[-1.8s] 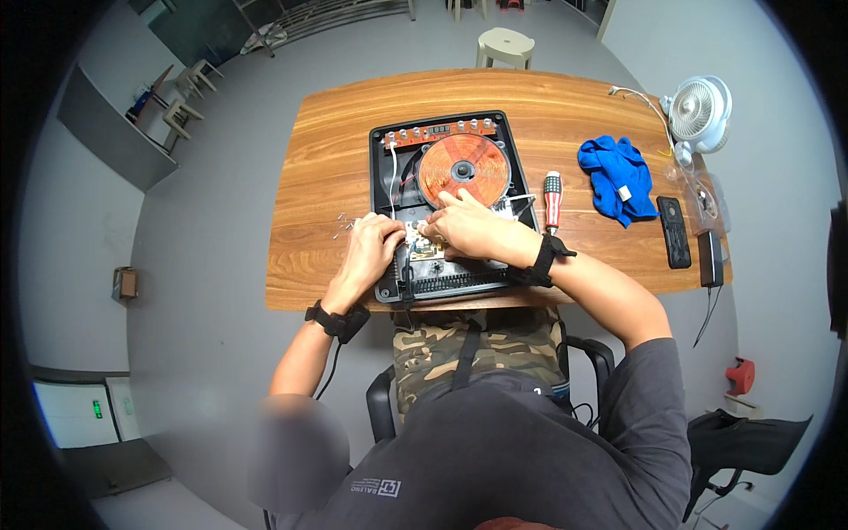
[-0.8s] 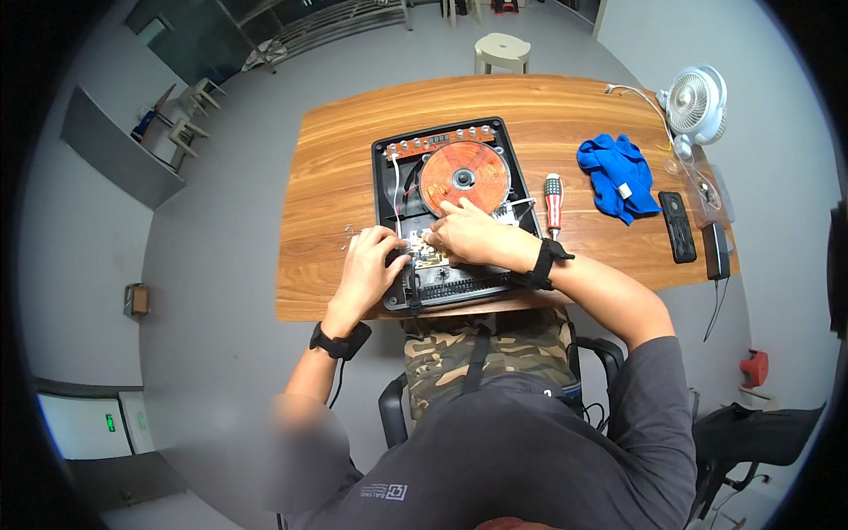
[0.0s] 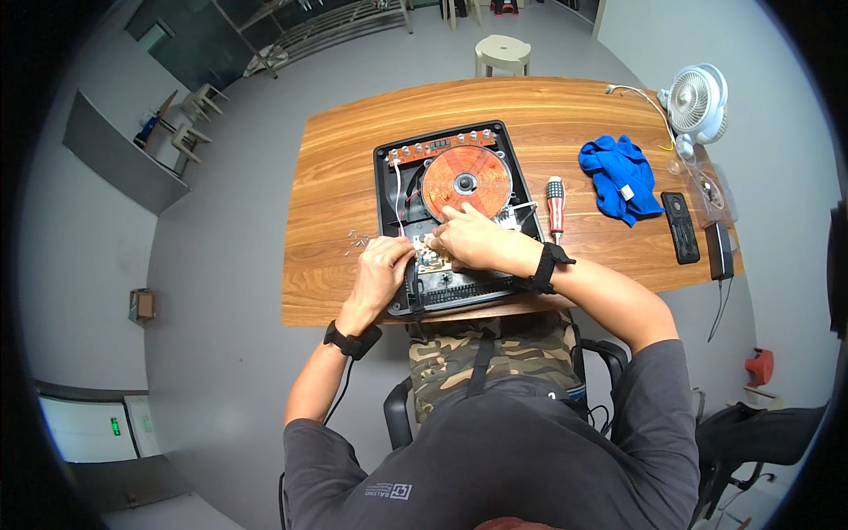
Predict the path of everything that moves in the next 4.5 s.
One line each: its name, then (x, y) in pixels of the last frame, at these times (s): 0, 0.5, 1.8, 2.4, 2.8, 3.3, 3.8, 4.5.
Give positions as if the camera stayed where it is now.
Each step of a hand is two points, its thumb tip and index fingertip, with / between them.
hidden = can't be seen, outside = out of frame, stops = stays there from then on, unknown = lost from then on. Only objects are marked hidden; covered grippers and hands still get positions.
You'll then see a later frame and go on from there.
round copper induction coil: (466, 184) (466, 184) (461, 183) (460, 183) (451, 174) (458, 171) (468, 179) (346, 186)
yellow circuit board with heat sink: (441, 260) (441, 260) (466, 252) (464, 250) (454, 250) (455, 249) (470, 259) (359, 256)
left hand: (411, 253)/(409, 248) (403, 253)/(397, 250) (437, 270)/(440, 235) (435, 270)/(435, 238) (425, 276)/(419, 240) (430, 276)/(425, 242) (442, 283)/(440, 248) (340, 285)/(327, 251)
right hand: (452, 258)/(442, 249) (453, 262)/(434, 244) (486, 165)/(497, 153) (485, 150)/(493, 155) (482, 138)/(491, 146) (494, 141)/(500, 150) (507, 148)/(507, 157) (389, 144)/(393, 158)

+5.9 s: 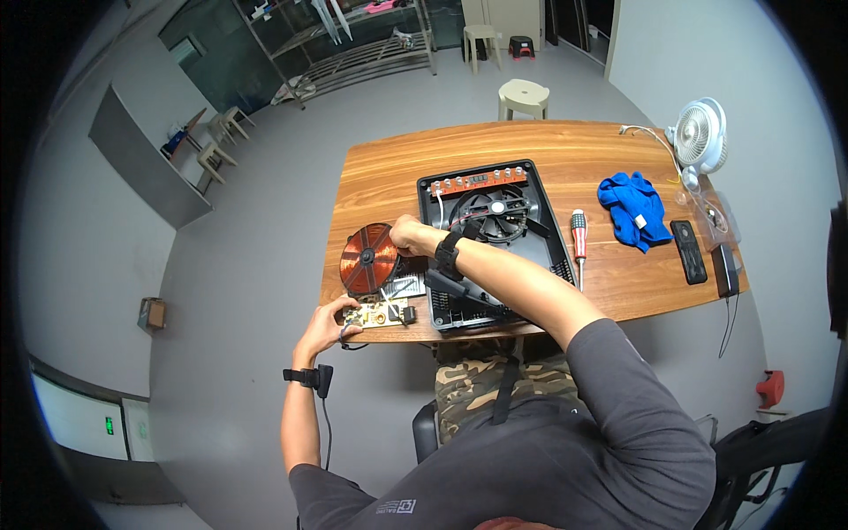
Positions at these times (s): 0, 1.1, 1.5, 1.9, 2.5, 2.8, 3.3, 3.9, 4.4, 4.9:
yellow circuit board with heat sink: (378, 313) (375, 313) (377, 313) (340, 311) stops
red-handled screwdriver: (579, 241) (579, 241) (579, 241) (579, 241) (579, 241) (579, 249) (578, 245) (512, 131) (505, 134) (501, 129)
left hand: (364, 331)/(356, 308) (361, 334)/(357, 308) (340, 326)/(346, 303) (354, 286)/(357, 271) (442, 224)/(445, 212) (461, 218)/(464, 202) (472, 220)/(474, 205) stops
right hand: (394, 237)/(393, 241) (379, 253)/(387, 250) (377, 240)/(388, 232) (487, 166)/(495, 170) (556, 214)/(579, 206) (562, 225)/(580, 208) (569, 225)/(582, 214) (539, 134)/(549, 115) (519, 156)/(527, 134) (509, 155)/(524, 143)

